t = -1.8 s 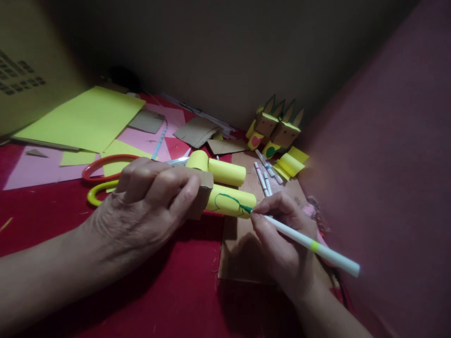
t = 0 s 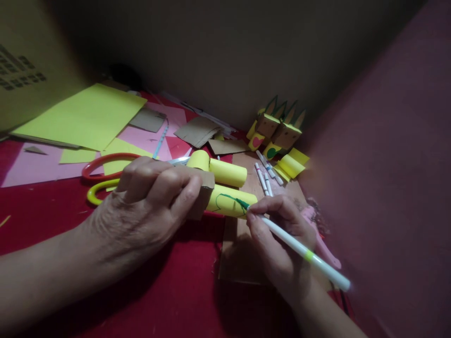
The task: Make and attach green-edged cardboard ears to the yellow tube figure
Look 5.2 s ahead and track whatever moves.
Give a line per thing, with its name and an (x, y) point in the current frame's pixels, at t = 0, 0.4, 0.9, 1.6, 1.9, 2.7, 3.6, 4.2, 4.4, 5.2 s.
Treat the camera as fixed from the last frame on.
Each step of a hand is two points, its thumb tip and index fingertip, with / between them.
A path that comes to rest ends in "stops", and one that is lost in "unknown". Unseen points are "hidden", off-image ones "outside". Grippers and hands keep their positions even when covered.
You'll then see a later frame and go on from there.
white marker with green tip: (295, 244) (285, 259) (266, 253) (266, 253) (264, 253) (264, 257) (265, 256) (266, 259) (269, 260) (285, 263)
left hand: (181, 203)/(200, 177) (182, 202)/(199, 177) (176, 195)/(204, 180) (171, 199)/(198, 178) (173, 198)/(198, 177) (174, 196)/(198, 176) (172, 194)/(197, 175) (178, 196)/(201, 175) (180, 196)/(199, 175) (181, 202)/(200, 175)
right hand: (253, 216)/(252, 219) (242, 223)/(242, 225) (235, 224)/(230, 223) (234, 222)/(227, 222) (233, 222)/(227, 224) (232, 225)/(225, 227) (232, 224)/(223, 231) (233, 226)/(222, 234) (237, 227)/(227, 234) (244, 231)/(237, 239)

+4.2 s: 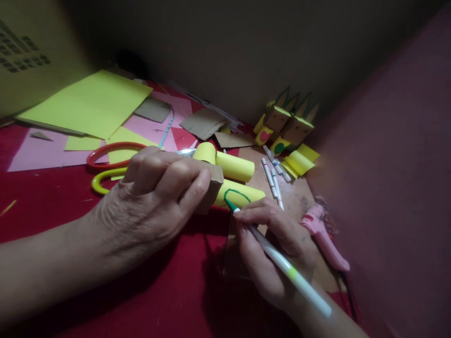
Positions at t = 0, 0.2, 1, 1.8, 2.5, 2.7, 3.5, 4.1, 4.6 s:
white marker with green tip: (278, 258) (281, 260) (297, 263) (285, 257) (284, 257) (281, 254) (281, 249) (281, 250) (282, 253)
left hand: (185, 189)/(210, 168) (186, 189)/(207, 168) (188, 194)/(208, 168) (183, 192)/(207, 167) (188, 191)/(207, 166) (188, 192)/(206, 166) (184, 192)/(209, 168) (182, 192)/(205, 167) (191, 198)/(208, 167)
right hand: (241, 223)/(232, 230) (246, 223)/(236, 231) (252, 227)/(245, 235) (245, 228)/(238, 230) (244, 226)/(237, 227) (246, 222)/(237, 226) (243, 216)/(237, 216) (249, 218)/(240, 218) (244, 221)/(235, 223)

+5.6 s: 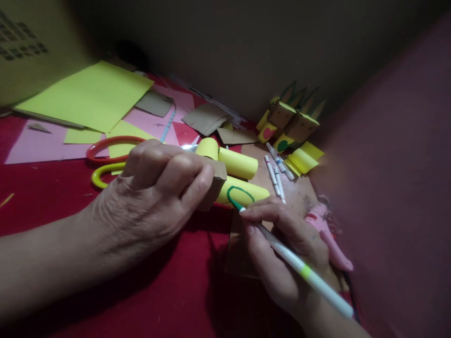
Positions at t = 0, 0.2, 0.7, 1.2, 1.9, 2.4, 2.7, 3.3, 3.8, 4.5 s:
white marker with green tip: (292, 258) (293, 259) (290, 252) (288, 254) (294, 259) (301, 261) (293, 252) (290, 254) stops
right hand: (250, 222)/(239, 225) (250, 224)/(242, 227) (251, 216)/(243, 219) (250, 218)/(240, 223) (250, 220)/(242, 228) (256, 220)/(249, 229) (256, 215)/(246, 220) (252, 218)/(242, 221) (256, 214)/(246, 217) (253, 217)/(243, 221)

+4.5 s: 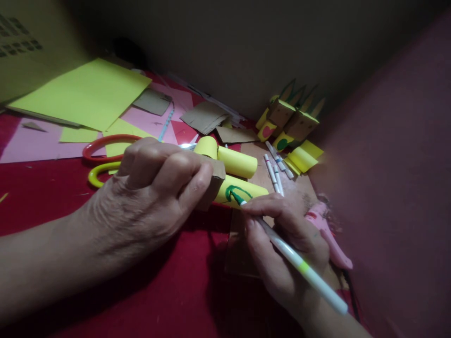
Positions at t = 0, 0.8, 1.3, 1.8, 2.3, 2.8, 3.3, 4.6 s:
white marker with green tip: (289, 253) (289, 253) (292, 252) (292, 252) (292, 254) (291, 250) (301, 255) (302, 255)
right hand: (252, 216)/(241, 220) (251, 216)/(242, 220) (252, 217)/(244, 221) (254, 215)/(243, 220) (253, 216)/(244, 221) (254, 213)/(245, 215) (264, 212)/(257, 219) (261, 213)/(255, 219)

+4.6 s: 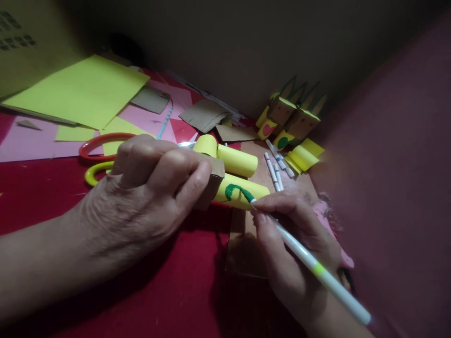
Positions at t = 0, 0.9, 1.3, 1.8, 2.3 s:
white marker with green tip: (304, 255) (304, 257) (297, 253) (297, 253) (313, 254)

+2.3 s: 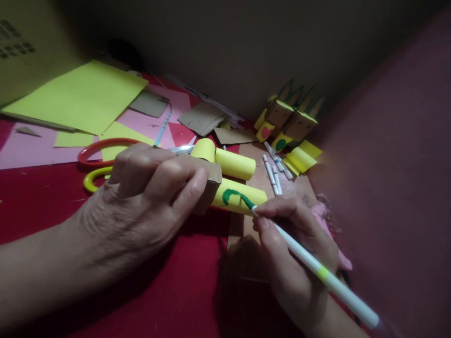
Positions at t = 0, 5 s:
left hand: (186, 198)/(203, 168) (179, 195)/(225, 169)
right hand: (266, 213)/(257, 222) (258, 223)/(258, 223)

